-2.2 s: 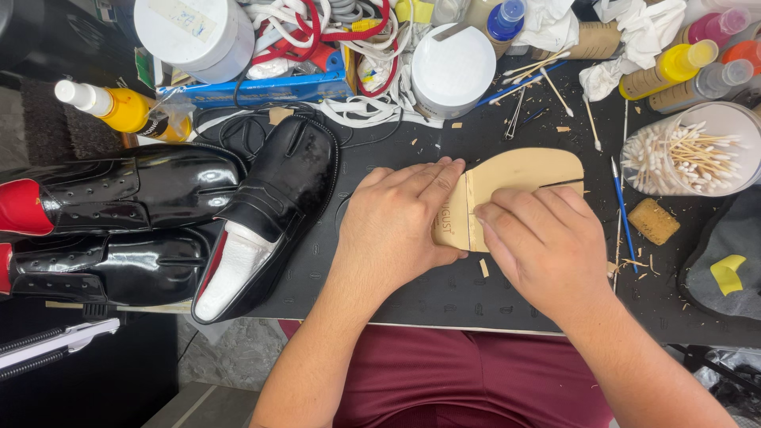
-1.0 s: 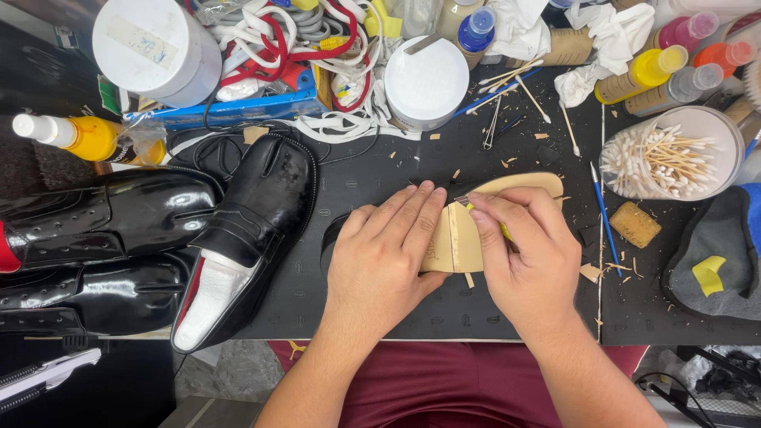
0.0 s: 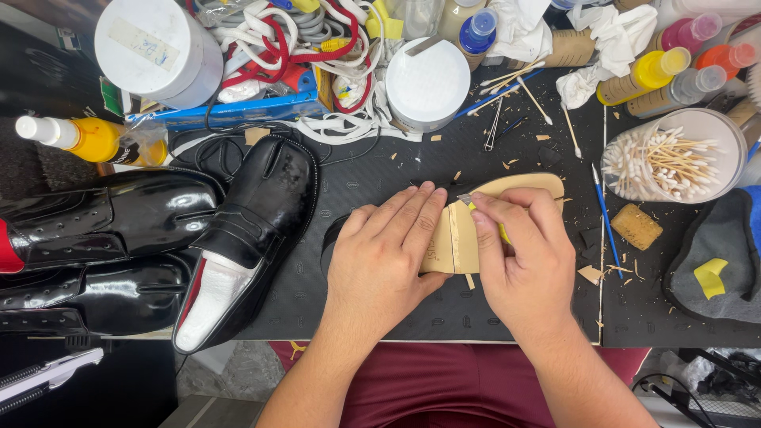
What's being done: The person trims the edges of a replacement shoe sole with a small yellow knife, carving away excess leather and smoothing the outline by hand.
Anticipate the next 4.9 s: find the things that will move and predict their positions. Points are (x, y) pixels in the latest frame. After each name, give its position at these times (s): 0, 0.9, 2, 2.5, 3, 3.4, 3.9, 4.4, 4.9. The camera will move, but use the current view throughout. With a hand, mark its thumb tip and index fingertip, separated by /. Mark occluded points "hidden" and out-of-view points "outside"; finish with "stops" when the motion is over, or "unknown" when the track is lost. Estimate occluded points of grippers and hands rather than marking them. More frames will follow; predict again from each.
black shoe with tan sole: (448, 235) (449, 236) (467, 230) (429, 232) (498, 254) (494, 246) (487, 246) stops
small yellow knife: (487, 219) (485, 221) (508, 223) (572, 258) (607, 191) (619, 232) (505, 235) (496, 225) (496, 220)
left hand: (440, 274)/(440, 191) (440, 271)/(440, 190) (485, 262)/(456, 152) (423, 249)/(399, 198) (417, 261)/(397, 221) (464, 292)/(444, 201) (457, 285)/(444, 199) stops
right hand: (478, 214)/(475, 201) (472, 213)/(471, 205) (509, 226)/(510, 218) (592, 252)/(587, 248) (626, 194)/(627, 195) (602, 216)/(604, 216) (497, 229)/(496, 215) (494, 222)/(493, 208) (488, 221)/(488, 221)

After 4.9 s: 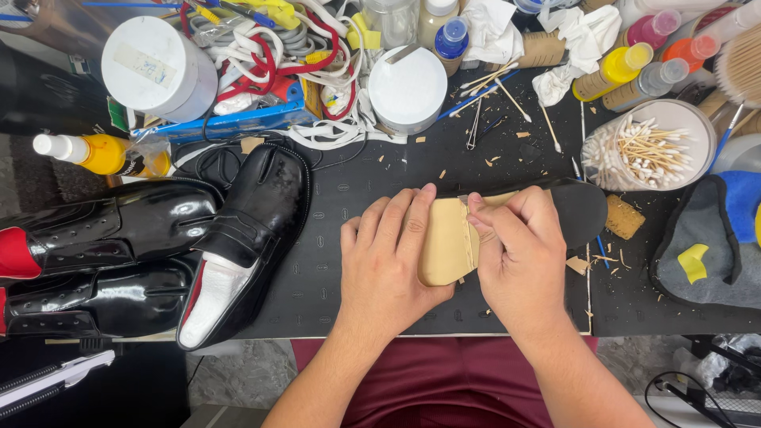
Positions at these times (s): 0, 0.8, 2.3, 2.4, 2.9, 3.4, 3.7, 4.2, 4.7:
black shoe with tan sole: (472, 233) (476, 234) (428, 239) (426, 235) (425, 208) (433, 225) stops
small yellow knife: (478, 210) (491, 226) (506, 229) (488, 226) (479, 194) (476, 213) (475, 215) (465, 204) (464, 210)
left hand: (445, 279)/(428, 187) (445, 279)/(434, 188) (389, 285)/(439, 184) (397, 267)/(441, 182) (420, 197)/(420, 155) (429, 206)/(431, 180) stops
right hand: (471, 213)/(471, 212) (488, 224)/(488, 210) (511, 236)/(512, 225) (481, 221)/(484, 211) (466, 185)/(469, 175) (464, 205)/(461, 193) (463, 206)/(461, 197) (456, 205)/(455, 198) (457, 217)/(459, 218)

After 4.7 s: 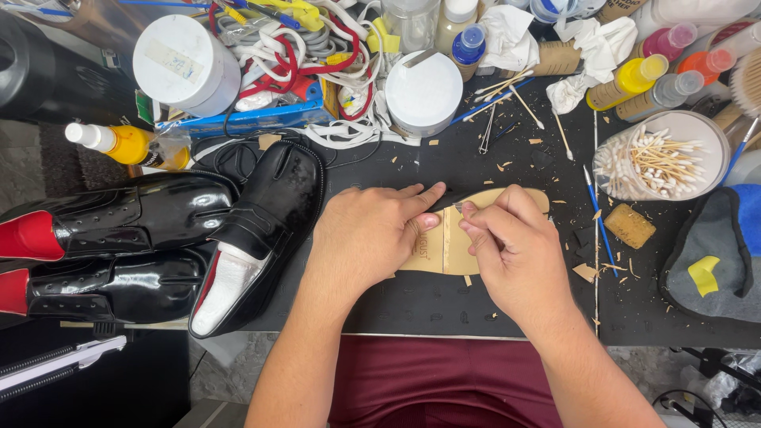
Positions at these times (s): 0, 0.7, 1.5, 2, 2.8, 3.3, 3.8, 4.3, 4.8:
right hand: (464, 225)/(466, 226) (463, 226)/(464, 228) (465, 231)/(468, 234) (467, 234)/(466, 234) (479, 224)/(474, 217) (471, 221)/(470, 220) (469, 227)/(473, 227) (480, 224)/(479, 226) (471, 220)/(472, 222)

